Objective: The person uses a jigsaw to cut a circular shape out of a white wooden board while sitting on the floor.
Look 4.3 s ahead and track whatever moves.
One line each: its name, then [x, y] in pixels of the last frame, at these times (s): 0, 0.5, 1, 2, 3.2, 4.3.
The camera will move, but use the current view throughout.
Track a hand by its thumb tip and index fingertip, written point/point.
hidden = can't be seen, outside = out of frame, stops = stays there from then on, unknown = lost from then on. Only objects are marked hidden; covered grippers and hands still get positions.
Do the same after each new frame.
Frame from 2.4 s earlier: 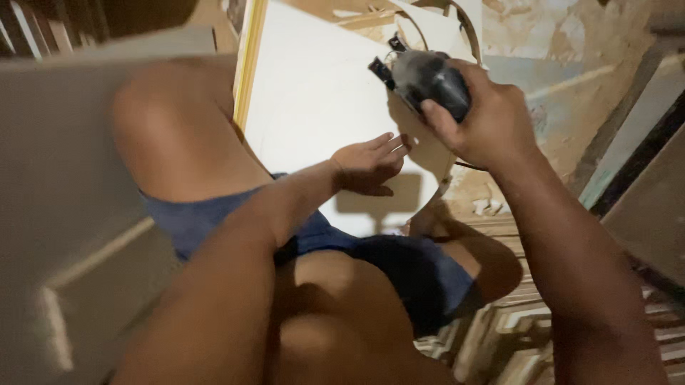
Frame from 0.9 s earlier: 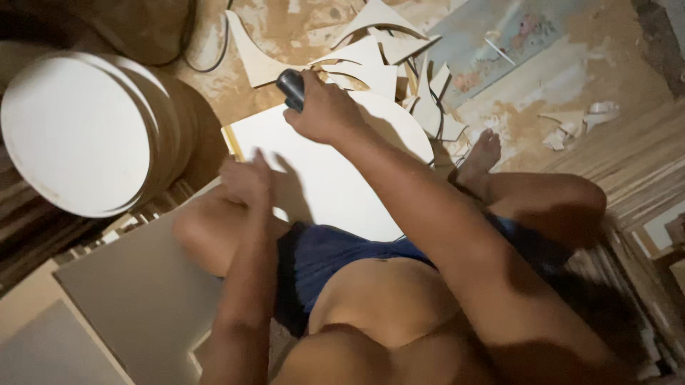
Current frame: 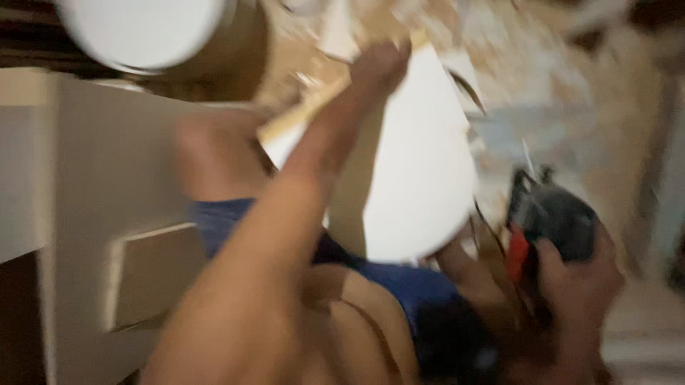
black and red jigsaw: [548, 227] [472, 193] [468, 191] [486, 170] [489, 156] [492, 141]
white wooden board: [385, 160] [365, 141] [341, 118] [367, 122] stops
right hand: [548, 237]/[597, 221] [475, 206]/[512, 180] [468, 206]/[503, 175] [495, 186]/[524, 162] [495, 173]/[526, 151] [502, 154]/[533, 128]

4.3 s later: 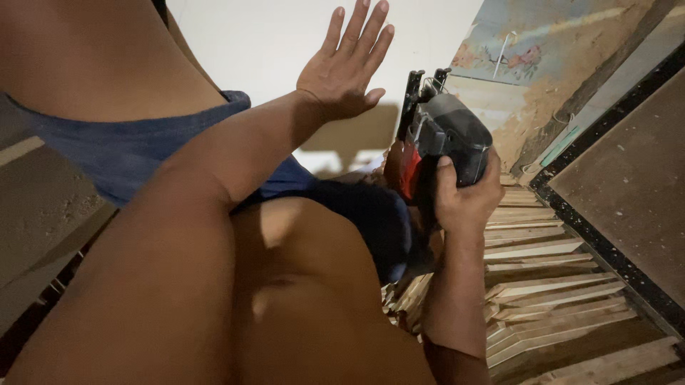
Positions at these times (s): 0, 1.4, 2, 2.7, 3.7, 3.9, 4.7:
black and red jigsaw: [442, 141] [453, 115] [458, 105] [462, 96] [463, 73] [465, 70] [465, 52]
left hand: [378, 93]/[392, 26] [380, 94]/[390, 27] [381, 93]/[390, 25] [378, 94]/[400, 38] [375, 94]/[396, 45] [377, 95]/[396, 49] [385, 97]/[403, 45]
right hand: [448, 160]/[481, 142] [462, 138]/[498, 113] [466, 124]/[499, 97] [470, 116]/[504, 83] [471, 95]/[507, 52] [471, 92]/[508, 54] [475, 77]/[512, 28]

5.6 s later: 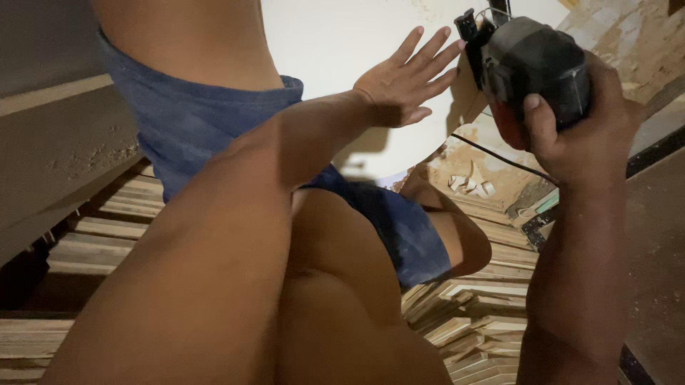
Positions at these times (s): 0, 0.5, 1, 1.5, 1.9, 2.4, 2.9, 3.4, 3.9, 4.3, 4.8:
black and red jigsaw: [528, 75] [530, 67] [526, 58] [529, 50] [530, 46] [530, 41] [529, 36] [531, 29] [524, 23] [520, 21] [514, 16]
left hand: [424, 114]/[456, 70] [425, 114]/[455, 72] [428, 116]/[453, 77] [429, 116]/[452, 76] [430, 115]/[453, 75] [431, 115]/[455, 76] [433, 115]/[453, 75] [432, 114]/[454, 71] [435, 116]/[446, 79] [432, 115]/[440, 78] [427, 117]/[459, 72]
right hand: [535, 98]/[571, 58] [536, 91]/[581, 45] [535, 83]/[575, 37] [534, 75]/[578, 25] [536, 71]/[580, 18] [534, 66]/[578, 11] [539, 61]/[573, 4] [542, 51]/outside [533, 49]/outside [529, 47]/outside [519, 43]/outside

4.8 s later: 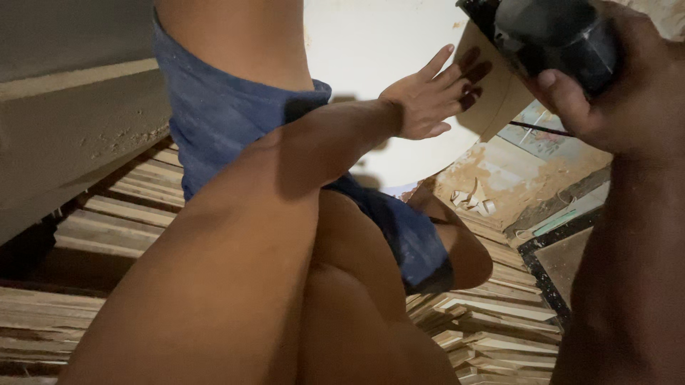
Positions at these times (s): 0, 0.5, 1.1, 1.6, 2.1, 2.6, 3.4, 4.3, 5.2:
black and red jigsaw: [548, 45] [542, 34] [552, 24] [546, 10] [554, 1] outside outside outside [539, 255]
white wooden board: [412, 66] [415, 57] [413, 40] [414, 28] [449, 39] [462, 51] [444, 44] [374, 20] [395, 72]
left hand: [446, 131]/[482, 91] [450, 136]/[461, 116] [422, 166]/[414, 144] [445, 144]/[436, 130] [425, 165]/[441, 133] [435, 167]/[449, 137] [419, 157]/[432, 134] [415, 77]/[411, 60] outside
right hand: [550, 71]/[593, 9] [540, 71]/[586, 8] [525, 46]/[572, 3] [507, 3]/outside outside outside outside outside [527, 271]/[565, 268]

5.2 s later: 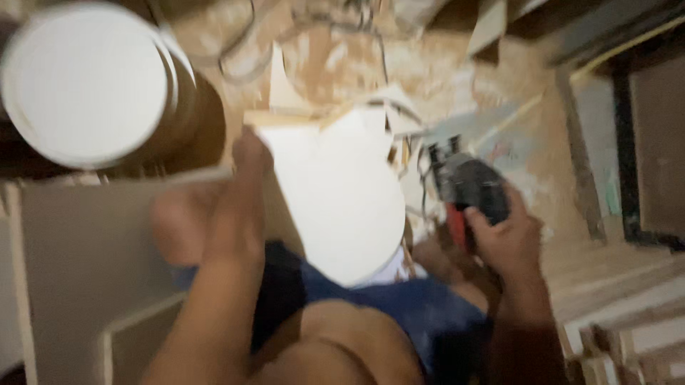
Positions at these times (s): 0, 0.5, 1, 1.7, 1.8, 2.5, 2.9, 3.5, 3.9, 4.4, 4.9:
black and red jigsaw: [469, 192] [465, 222] [426, 221] [409, 218] [410, 219] [412, 215] [411, 212] [408, 205] [410, 202] [408, 197] [408, 192]
white wooden board: [337, 192] [331, 187] [323, 180] [329, 186] [330, 190] [327, 190] stops
right hand: [473, 209]/[501, 184] [469, 240]/[495, 218] [428, 235]/[451, 212] [412, 229]/[430, 211] [413, 230]/[433, 216] [417, 226]/[436, 213] [415, 222]/[434, 207] [408, 214]/[439, 202] [416, 213]/[436, 198] [414, 206]/[431, 189] [414, 200]/[434, 183]

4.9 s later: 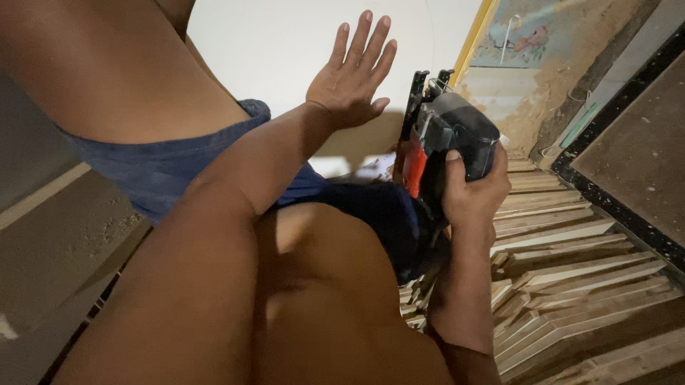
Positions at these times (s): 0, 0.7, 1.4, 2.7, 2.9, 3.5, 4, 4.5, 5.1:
black and red jigsaw: [451, 136] [453, 128] [458, 117] [468, 96] [467, 91] [471, 81] [471, 72] [472, 60] [472, 48]
right hand: [456, 155]/[487, 137] [460, 146]/[491, 128] [468, 135]/[493, 114] [475, 118]/[507, 94] [475, 113]/[506, 86] [477, 103]/[505, 76] [481, 95]/[511, 63] [482, 85]/[514, 48] [481, 73]/[514, 33]

